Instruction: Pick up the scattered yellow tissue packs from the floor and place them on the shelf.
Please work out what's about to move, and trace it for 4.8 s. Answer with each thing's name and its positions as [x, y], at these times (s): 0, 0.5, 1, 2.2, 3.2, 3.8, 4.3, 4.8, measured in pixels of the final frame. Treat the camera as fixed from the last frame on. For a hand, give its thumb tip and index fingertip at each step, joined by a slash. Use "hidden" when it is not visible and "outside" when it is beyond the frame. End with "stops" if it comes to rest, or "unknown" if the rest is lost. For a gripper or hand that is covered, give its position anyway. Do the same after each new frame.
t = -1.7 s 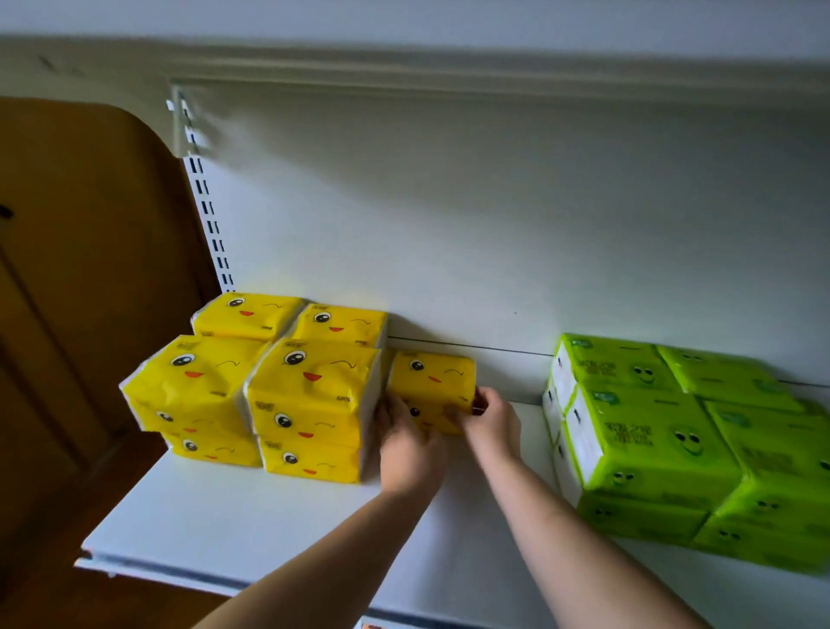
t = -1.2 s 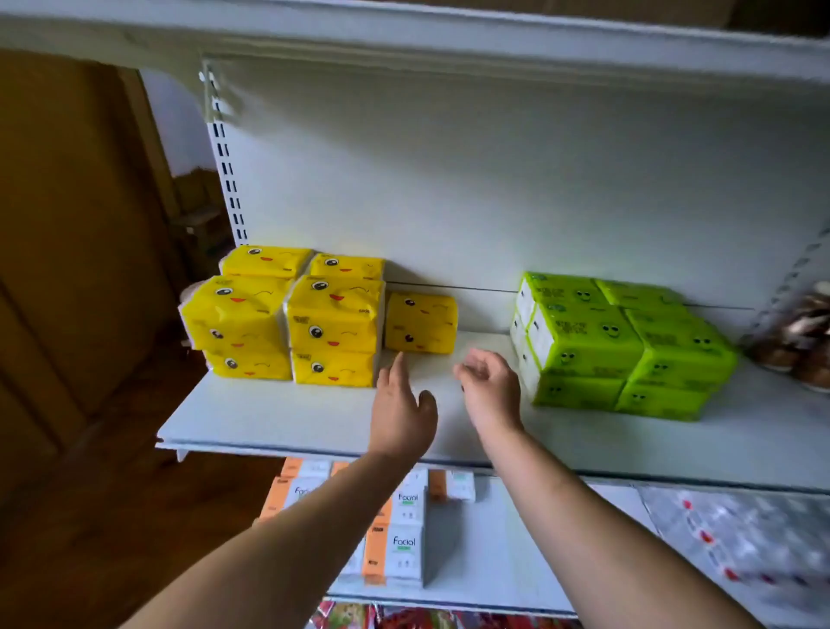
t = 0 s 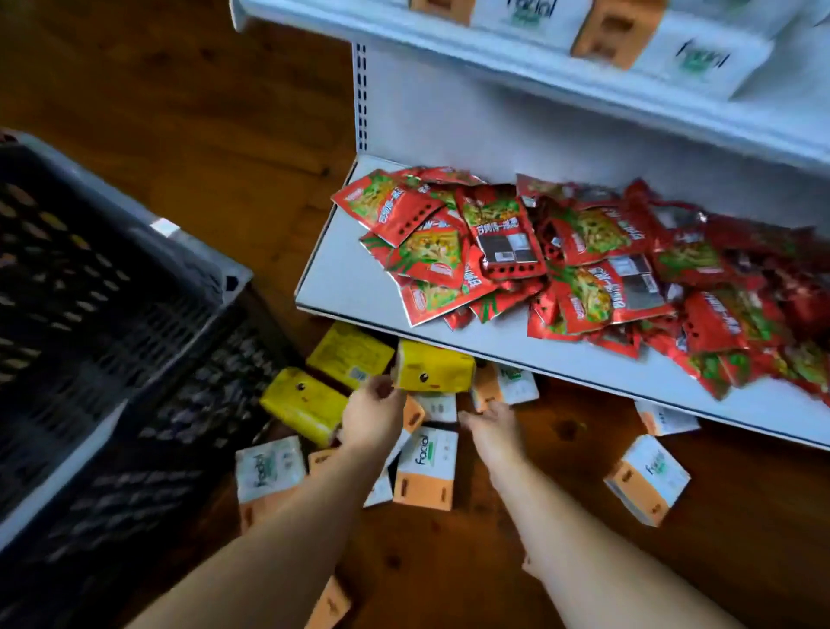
yellow tissue pack: [434, 367] [432, 386] hidden hidden hidden hidden hidden hidden
right hand: [458, 420]/[477, 402] [444, 408]/[453, 393] outside unknown

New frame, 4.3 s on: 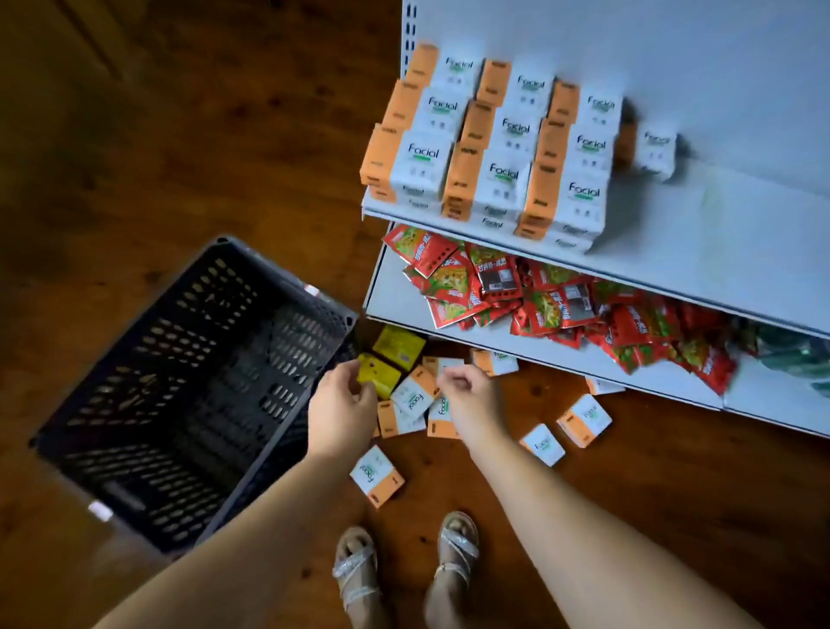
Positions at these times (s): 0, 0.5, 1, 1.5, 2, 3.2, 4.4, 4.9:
yellow tissue pack: [377, 375] [377, 371] [376, 373] [395, 379] [600, 22] hidden outside outside
left hand: [367, 380]/[358, 358] [368, 376]/[356, 373] [364, 375]/[352, 371] [376, 364]/[354, 364] outside unknown
right hand: [442, 375]/[438, 374] [384, 381]/[391, 371] [390, 380]/[393, 369] [408, 390]/[421, 371] [750, 45]/[811, 46] unknown

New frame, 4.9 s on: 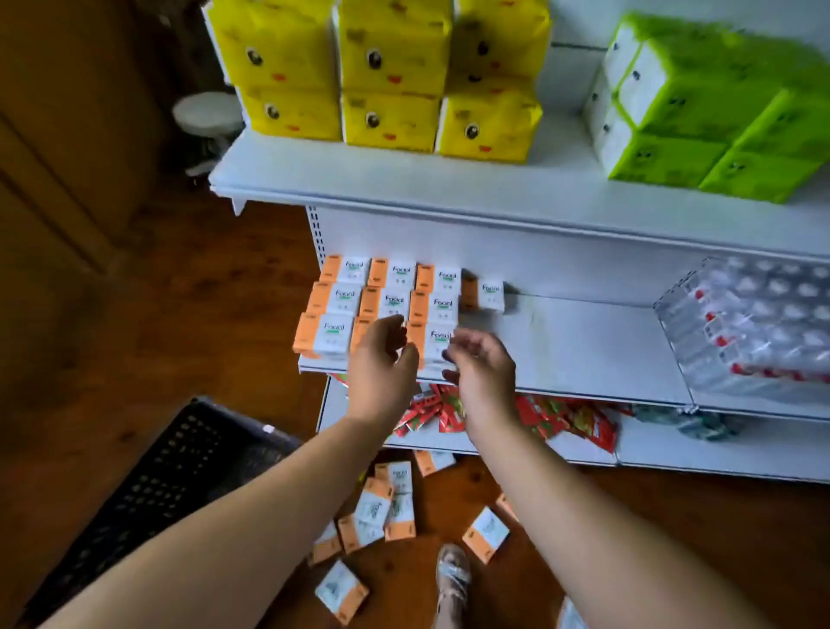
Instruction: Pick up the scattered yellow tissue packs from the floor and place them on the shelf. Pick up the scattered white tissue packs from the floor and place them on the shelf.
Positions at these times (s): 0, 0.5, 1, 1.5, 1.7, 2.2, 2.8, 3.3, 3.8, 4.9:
yellow tissue pack: [346, 465] [346, 465] [351, 467] [353, 494] [355, 484] [352, 391] [445, 230] [557, 71] [541, 23] [529, 49]
left hand: [408, 341]/[404, 314] [343, 493]/[337, 482] [336, 465]/[329, 454] [334, 499]/[334, 487] [327, 473]/[328, 494] [322, 369]/[316, 379] [375, 197]/[348, 236] [484, 43]/[476, 74] [490, 35]/[470, 34] [507, 363]/[505, 348]
right hand: [448, 347]/[449, 335] [386, 489]/[386, 482] [360, 467]/[361, 466] [361, 492]/[363, 498] [384, 457]/[377, 479] [397, 383]/[388, 373] [511, 225]/[534, 225] [559, 137]/[618, 76] [539, 78]/[564, 39] [561, 397]/[561, 377]

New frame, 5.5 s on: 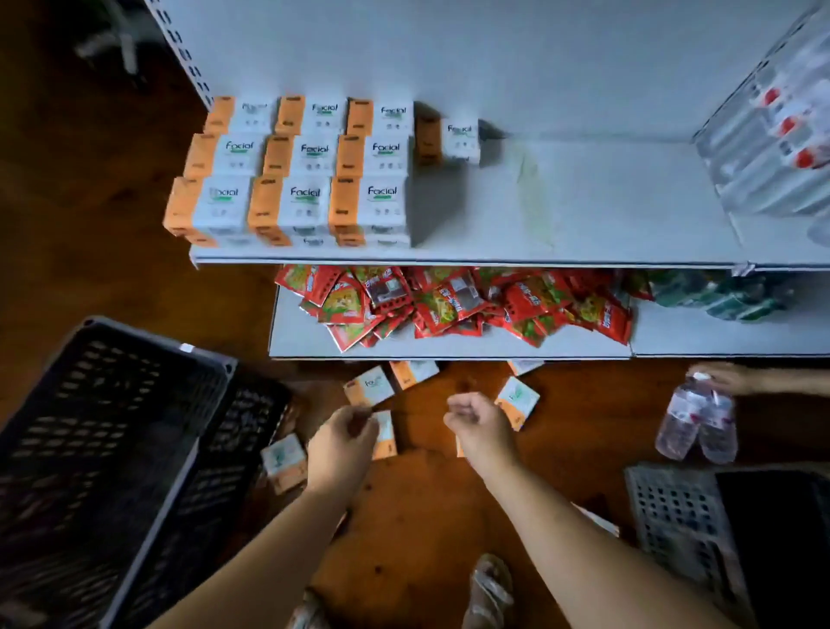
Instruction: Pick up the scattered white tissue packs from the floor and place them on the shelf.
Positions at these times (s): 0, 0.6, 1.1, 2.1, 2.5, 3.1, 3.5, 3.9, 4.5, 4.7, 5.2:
white and orange tissue pack: [343, 443] [352, 439] [349, 440] [262, 264] [430, 188] [453, 181] [441, 183] stops
left hand: [372, 418]/[372, 412] [341, 441]/[328, 429] [342, 454]/[327, 447] [242, 307]/[230, 243] [405, 215]/[397, 197] [462, 208]/[440, 195] [455, 215]/[430, 183] [434, 249]/[426, 211] [339, 391]/[341, 376] [345, 401]/[343, 392] [351, 397]/[348, 387]
right hand: [446, 414]/[442, 402] [379, 430]/[381, 417] [358, 431]/[360, 414] [305, 266]/[312, 262] [458, 198]/[463, 201] [472, 189]/[484, 205] [458, 190]/[476, 204] [472, 211]/[467, 224] [369, 383]/[371, 377] [379, 392]/[388, 381] [380, 388]/[383, 384]

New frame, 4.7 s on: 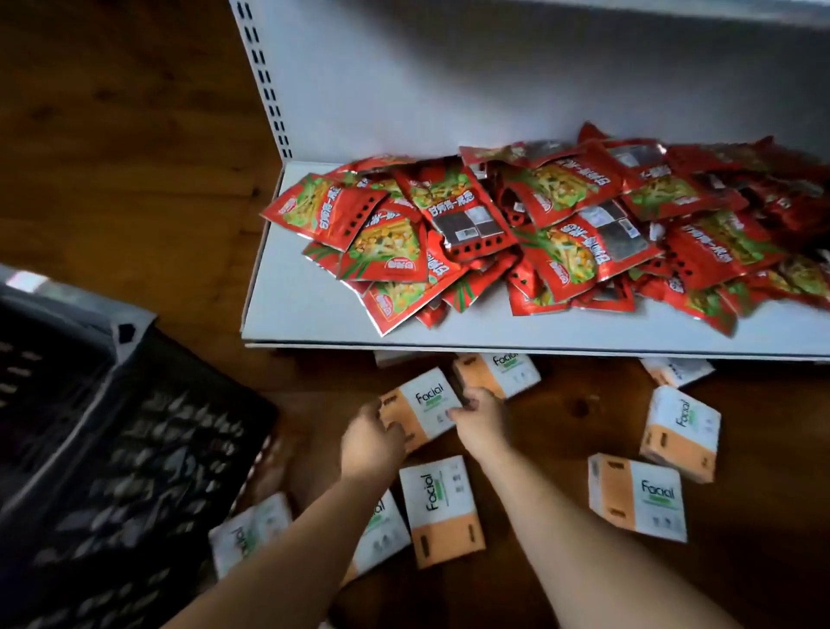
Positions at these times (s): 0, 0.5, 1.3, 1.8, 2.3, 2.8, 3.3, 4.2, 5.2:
white and orange tissue pack: [420, 409] [426, 392] outside outside stops
white and orange tissue pack: [441, 510] [441, 510] [441, 510] [441, 510] [441, 510] [441, 510] [440, 507] [753, 118] outside
left hand: [392, 426]/[383, 408] [409, 417]/[397, 397] outside outside outside [512, 342]/[502, 309] [422, 473]/[416, 437] [670, 80]/[611, 84] outside
right hand: [449, 411]/[460, 392] [456, 402]/[463, 394] outside outside outside [595, 322]/[590, 318] [469, 534]/[484, 525] outside outside

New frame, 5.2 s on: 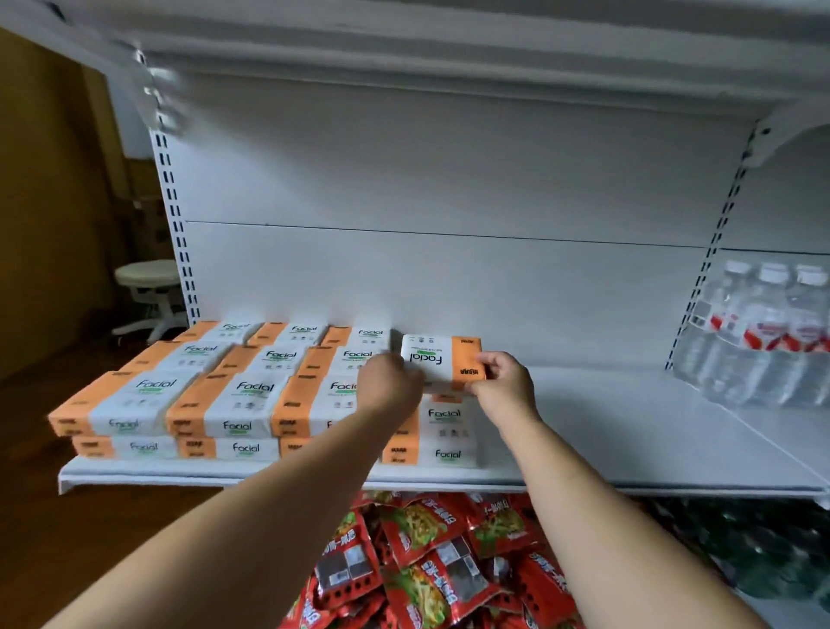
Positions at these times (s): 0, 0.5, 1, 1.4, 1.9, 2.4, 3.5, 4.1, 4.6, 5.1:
white and orange tissue pack: [441, 362] [429, 343] [422, 343] stops
white and orange tissue pack: outside outside outside outside outside outside [446, 409] [440, 374] [434, 368] [417, 383]
left hand: [406, 370]/[408, 379] [435, 353]/[414, 354] [426, 358]/[421, 356] [539, 496]/[541, 469] outside outside [420, 424]/[425, 427] [405, 374]/[407, 375] [401, 366]/[402, 360] [509, 555]/[519, 530]
right hand: [466, 390]/[469, 357] [449, 361]/[447, 347] [476, 360]/[474, 342] [599, 499]/[590, 486] outside outside [490, 421]/[494, 429] [461, 379]/[466, 382] [455, 381]/[459, 376] [551, 537]/[545, 527]

